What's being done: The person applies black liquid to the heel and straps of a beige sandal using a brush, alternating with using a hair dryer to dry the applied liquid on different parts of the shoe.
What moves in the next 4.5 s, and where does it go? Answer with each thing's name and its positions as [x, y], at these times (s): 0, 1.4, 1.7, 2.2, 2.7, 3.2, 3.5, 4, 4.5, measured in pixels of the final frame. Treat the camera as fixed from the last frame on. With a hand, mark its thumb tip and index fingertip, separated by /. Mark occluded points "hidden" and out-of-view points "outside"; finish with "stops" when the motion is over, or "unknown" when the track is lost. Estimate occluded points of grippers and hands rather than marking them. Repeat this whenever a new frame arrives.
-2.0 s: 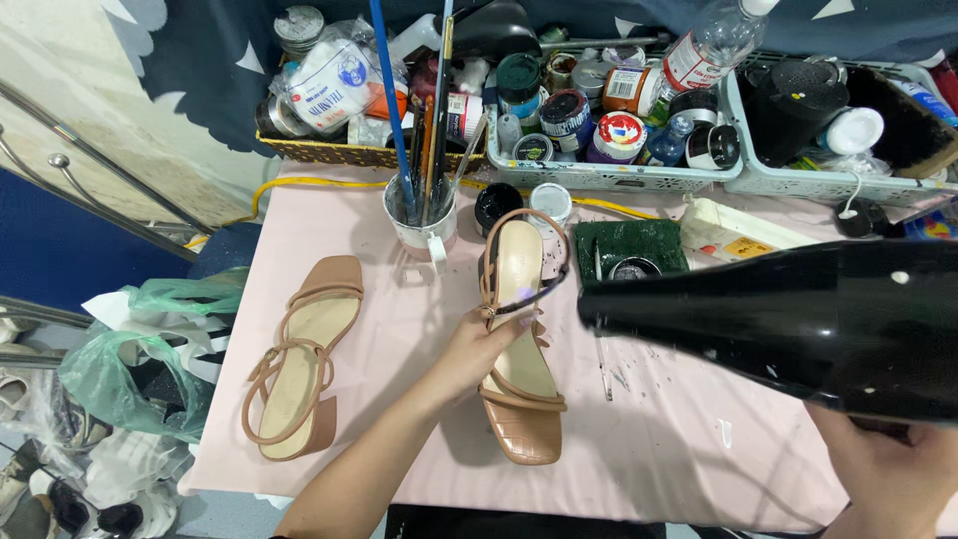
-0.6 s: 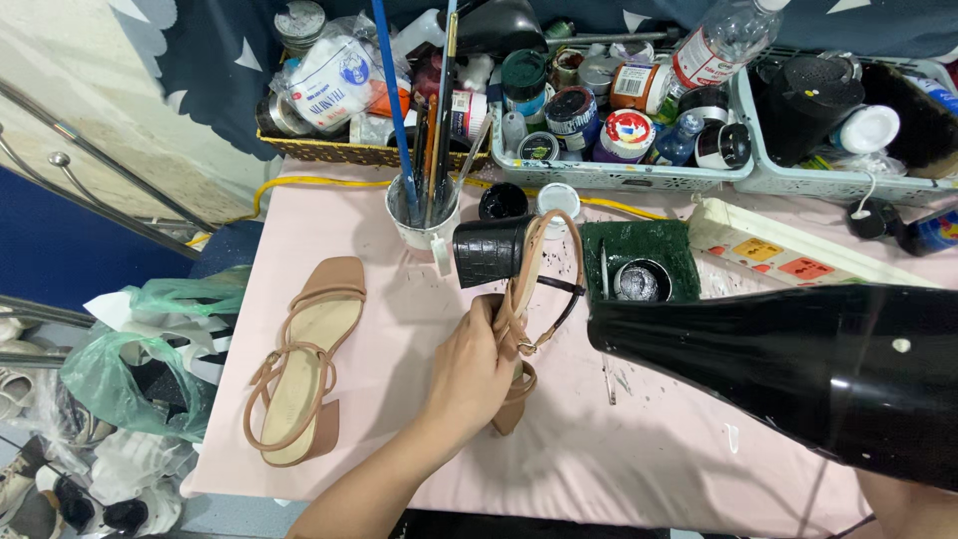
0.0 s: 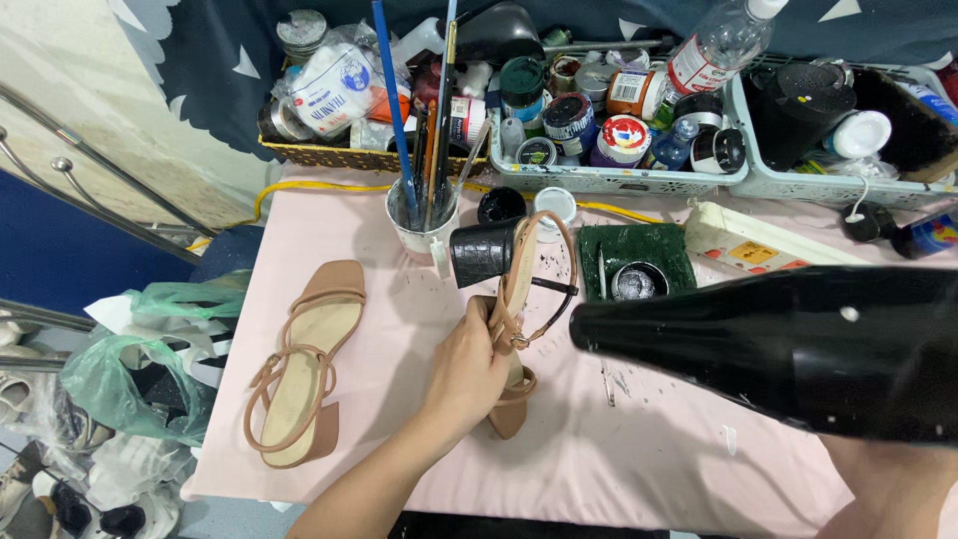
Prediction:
beige sandal with black heel: [507, 322] [515, 355] [512, 346] [504, 336] [502, 343] [517, 347] [522, 343] stops
black hair dryer: [816, 347] [816, 318] [786, 336] [779, 327] [793, 323] stops
thin clear-handled paintbrush: [605, 296] [605, 296] [605, 296] [605, 296] [618, 311] [686, 293] [748, 275] [811, 264] [748, 278]
left hand: [509, 332]/[492, 320] [519, 308]/[540, 315] [515, 305]/[534, 313] [508, 298]/[526, 310] [508, 300]/[528, 313] [522, 313]/[537, 318] [526, 322]/[532, 312] [522, 331]/[525, 307] [529, 332]/[532, 310]
right hand: [804, 384]/[864, 358] [803, 396]/[816, 408] [780, 411]/[805, 407] [776, 392]/[820, 390] [594, 349]/[612, 331] [674, 305]/[650, 287] [722, 272]/[709, 270] [747, 274]/[747, 267] [685, 300]/[692, 294]

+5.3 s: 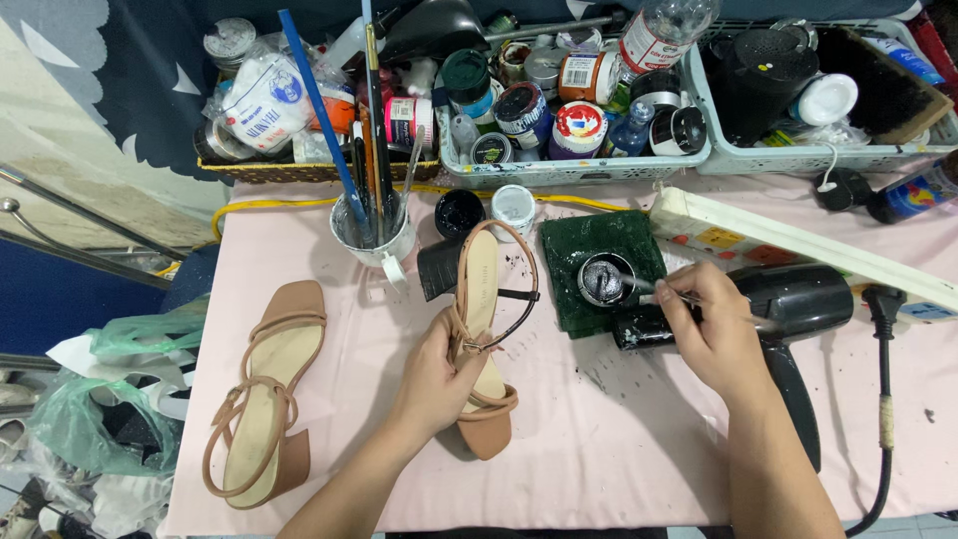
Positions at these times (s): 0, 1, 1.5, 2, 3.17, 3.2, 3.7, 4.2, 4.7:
beige sandal with black heel: [477, 341] [450, 310] [470, 354] [456, 349] [444, 327] [446, 329] [441, 326] [443, 320] [445, 317]
thin clear-handled paintbrush: [692, 299] [696, 297] [718, 285] [710, 288] [744, 294] [753, 303] [686, 342] [654, 363] [654, 362]
left hand: [484, 347]/[474, 312] [462, 337]/[440, 293] [479, 342]/[489, 333] [463, 347]/[445, 301] [459, 366]/[432, 298] [464, 370]/[440, 305] [492, 355]/[490, 335] [485, 350]/[486, 327] [474, 347]/[475, 326]
right hand: [663, 293]/[671, 291] [668, 282]/[676, 288] [686, 268]/[703, 275] [679, 273]/[695, 280] [721, 282]/[731, 286] [733, 292]/[744, 294] [667, 335]/[680, 336] [638, 358]/[651, 353] [637, 354]/[652, 351]

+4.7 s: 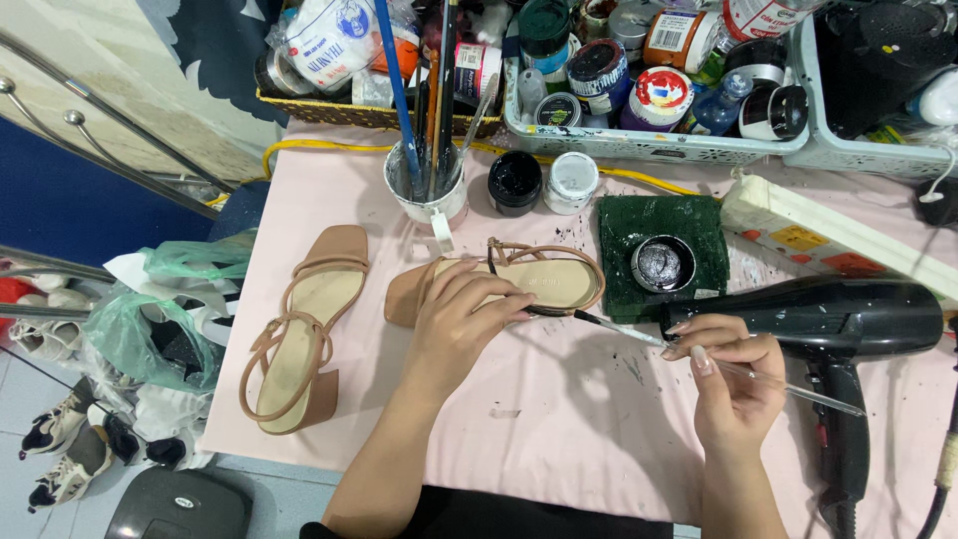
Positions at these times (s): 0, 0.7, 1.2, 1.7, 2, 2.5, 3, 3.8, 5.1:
thin clear-handled paintbrush: [718, 364] [733, 357] [739, 358] [685, 327] [632, 304] [629, 304] [620, 319] [697, 275] [797, 394]
left hand: [522, 319]/[527, 298] [489, 294]/[490, 281] [488, 303]/[496, 284] [513, 306]/[514, 292] [536, 340]/[518, 283] [533, 314]/[528, 279] [521, 308]/[531, 294] [529, 310]/[524, 270] [544, 324]/[546, 291]
right hand: [697, 352]/[714, 351] [712, 345]/[729, 353] [722, 346]/[736, 352] [618, 355]/[658, 350] [595, 316]/[616, 326] [591, 313]/[616, 331] [584, 319]/[610, 337] [649, 309]/[654, 295] [790, 367]/[789, 380]

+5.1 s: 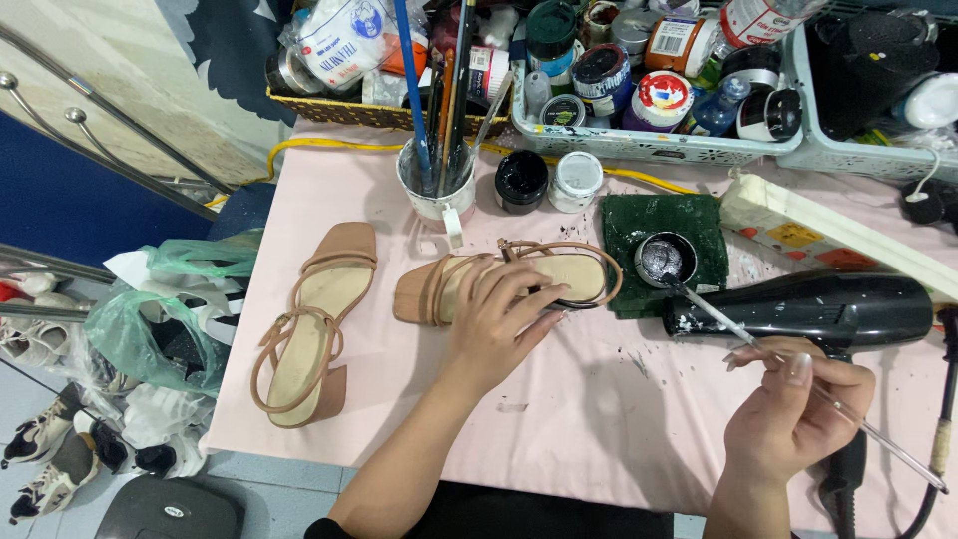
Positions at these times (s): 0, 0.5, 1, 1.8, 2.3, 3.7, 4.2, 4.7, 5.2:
thin clear-handled paintbrush: [808, 383] [804, 376] [799, 370] [754, 355] [743, 361] [720, 389] [725, 381] [723, 388] [670, 381]
left hand: [562, 316]/[566, 283] [497, 286]/[508, 271] [479, 300]/[465, 259] [550, 310]/[552, 291] [540, 305]/[541, 288] [549, 314]/[559, 283] [550, 312]/[556, 283] [527, 307]/[540, 267] [521, 311]/[536, 269]
right hand: [802, 357]/[800, 371] [797, 361]/[792, 369] [801, 356]/[792, 369] [737, 337]/[740, 341] [725, 338]/[734, 340] [696, 366]/[703, 369] [686, 350]/[690, 352] [693, 358]/[707, 358] [635, 349]/[650, 355]

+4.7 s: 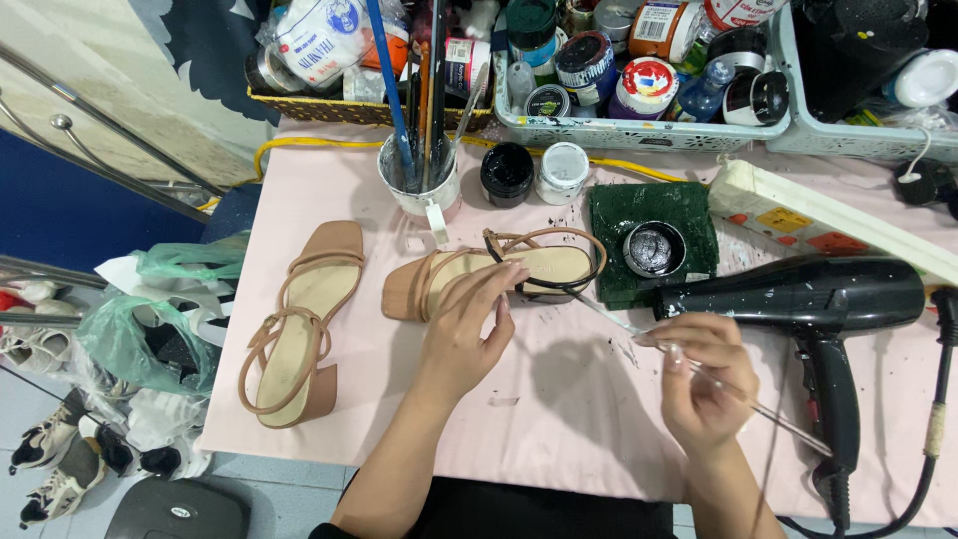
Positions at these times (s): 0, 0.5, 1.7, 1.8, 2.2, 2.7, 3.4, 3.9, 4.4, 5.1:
thin clear-handled paintbrush: [699, 373] [646, 369] [718, 367] [697, 371] [721, 360] [700, 370] [694, 377] [699, 365] [699, 367] [680, 383]
left hand: [504, 301]/[513, 261] [499, 305]/[509, 263] [494, 302]/[505, 265] [494, 301]/[505, 265] [505, 310]/[505, 272] [501, 306]/[498, 269] stops
right hand: [670, 345]/[683, 343] [612, 338]/[626, 344] [687, 334]/[700, 340] [663, 344]/[669, 343] [690, 331]/[704, 335] [668, 335]/[688, 341] [661, 343]/[672, 347] [671, 334]/[687, 339] [667, 333]/[684, 341] [648, 346]/[664, 354]

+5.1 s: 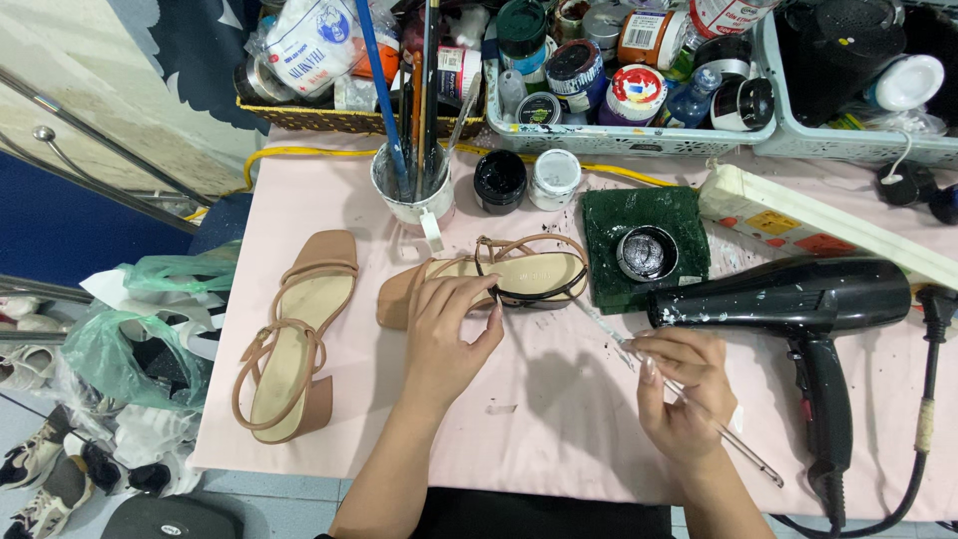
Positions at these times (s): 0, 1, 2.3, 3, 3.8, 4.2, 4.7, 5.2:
black hair dryer: [798, 296] [798, 296] [798, 296] [798, 296] [805, 304] [888, 293] [832, 347] [836, 376]
thin clear-handled paintbrush: [678, 391] [708, 363] [733, 315] [655, 312] [629, 348] stops
right hand: [645, 353]/[661, 361] [678, 334]/[688, 339] [693, 298]/[703, 298] [641, 332]/[635, 293] [787, 388]/[815, 373] [846, 393]/[889, 371] [800, 391]/[852, 372] [796, 401]/[881, 382]

